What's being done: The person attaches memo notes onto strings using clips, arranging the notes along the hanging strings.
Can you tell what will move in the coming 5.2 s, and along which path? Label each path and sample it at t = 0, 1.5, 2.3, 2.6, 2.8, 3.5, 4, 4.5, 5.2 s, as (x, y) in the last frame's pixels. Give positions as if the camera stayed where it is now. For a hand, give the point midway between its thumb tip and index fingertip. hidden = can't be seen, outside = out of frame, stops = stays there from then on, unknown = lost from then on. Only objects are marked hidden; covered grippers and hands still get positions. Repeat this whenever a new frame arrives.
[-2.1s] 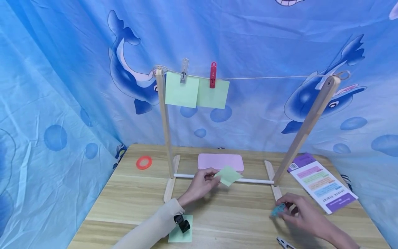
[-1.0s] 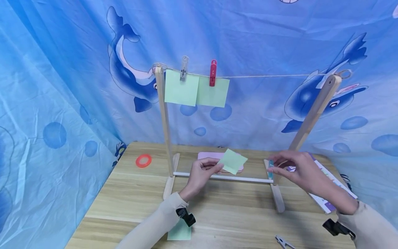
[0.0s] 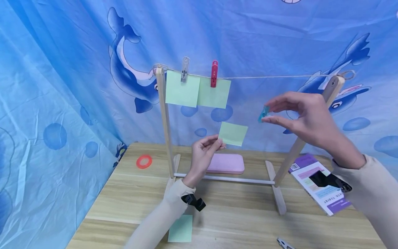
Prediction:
green memo note: (233, 134) (241, 103) (242, 97) stops
blue clothespin: (264, 114) (249, 71) (244, 78) (245, 81) (245, 79) stops
left hand: (218, 139) (226, 113) (227, 108) (227, 107) (227, 107) (225, 109) (223, 116) (216, 132) (196, 160)
right hand: (265, 113) (254, 57) (244, 64) (243, 68) (243, 69) (242, 69) (261, 68) (283, 96) (272, 165)

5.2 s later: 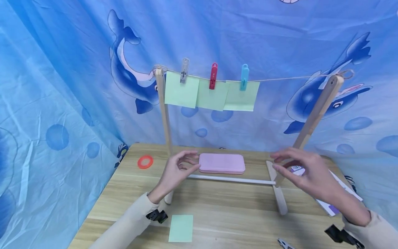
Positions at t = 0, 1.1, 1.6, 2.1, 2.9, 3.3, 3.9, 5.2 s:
green memo note: (181, 228) (181, 228) (181, 228) (181, 228) (182, 225) (182, 226) (183, 225) (203, 213)
gray clothespin: (286, 244) (286, 244) (286, 244) (288, 245) (282, 238) (279, 236) (273, 229) (272, 204)
left hand: (196, 160) (182, 211) (179, 221) (179, 222) (177, 225) (178, 225) (179, 224) (189, 211)
right hand: (271, 165) (278, 218) (284, 237) (287, 248) (283, 245) (279, 242) (273, 234) (270, 206)

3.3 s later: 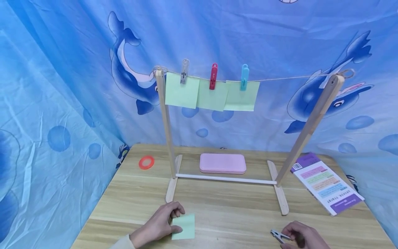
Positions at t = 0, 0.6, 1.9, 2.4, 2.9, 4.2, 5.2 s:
green memo note: (183, 227) (184, 226) (204, 213) (217, 197) (226, 178) (246, 131) (265, 110)
gray clothespin: (280, 236) (274, 229) (273, 204) (272, 189) (278, 165) (294, 103) (292, 65)
left hand: (179, 226) (181, 224) (191, 211) (202, 198) (211, 182) (232, 137) (247, 118)
right hand: (280, 242) (275, 234) (271, 206) (272, 191) (279, 167) (294, 101) (297, 57)

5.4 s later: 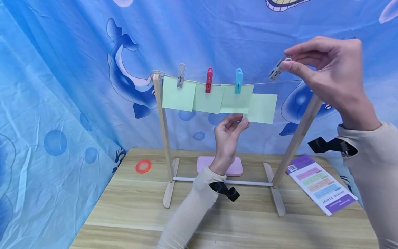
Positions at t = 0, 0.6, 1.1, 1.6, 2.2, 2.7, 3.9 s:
green memo note: (261, 109) (265, 103) (265, 101) stops
gray clothespin: (279, 68) (271, 74) (269, 78) (267, 81) stops
left hand: (243, 118) (248, 115) (249, 112) (248, 110) (246, 112) (248, 113) (240, 124)
right hand: (284, 60) (271, 64) (269, 66) (265, 70) (263, 73) (263, 72) (283, 75)

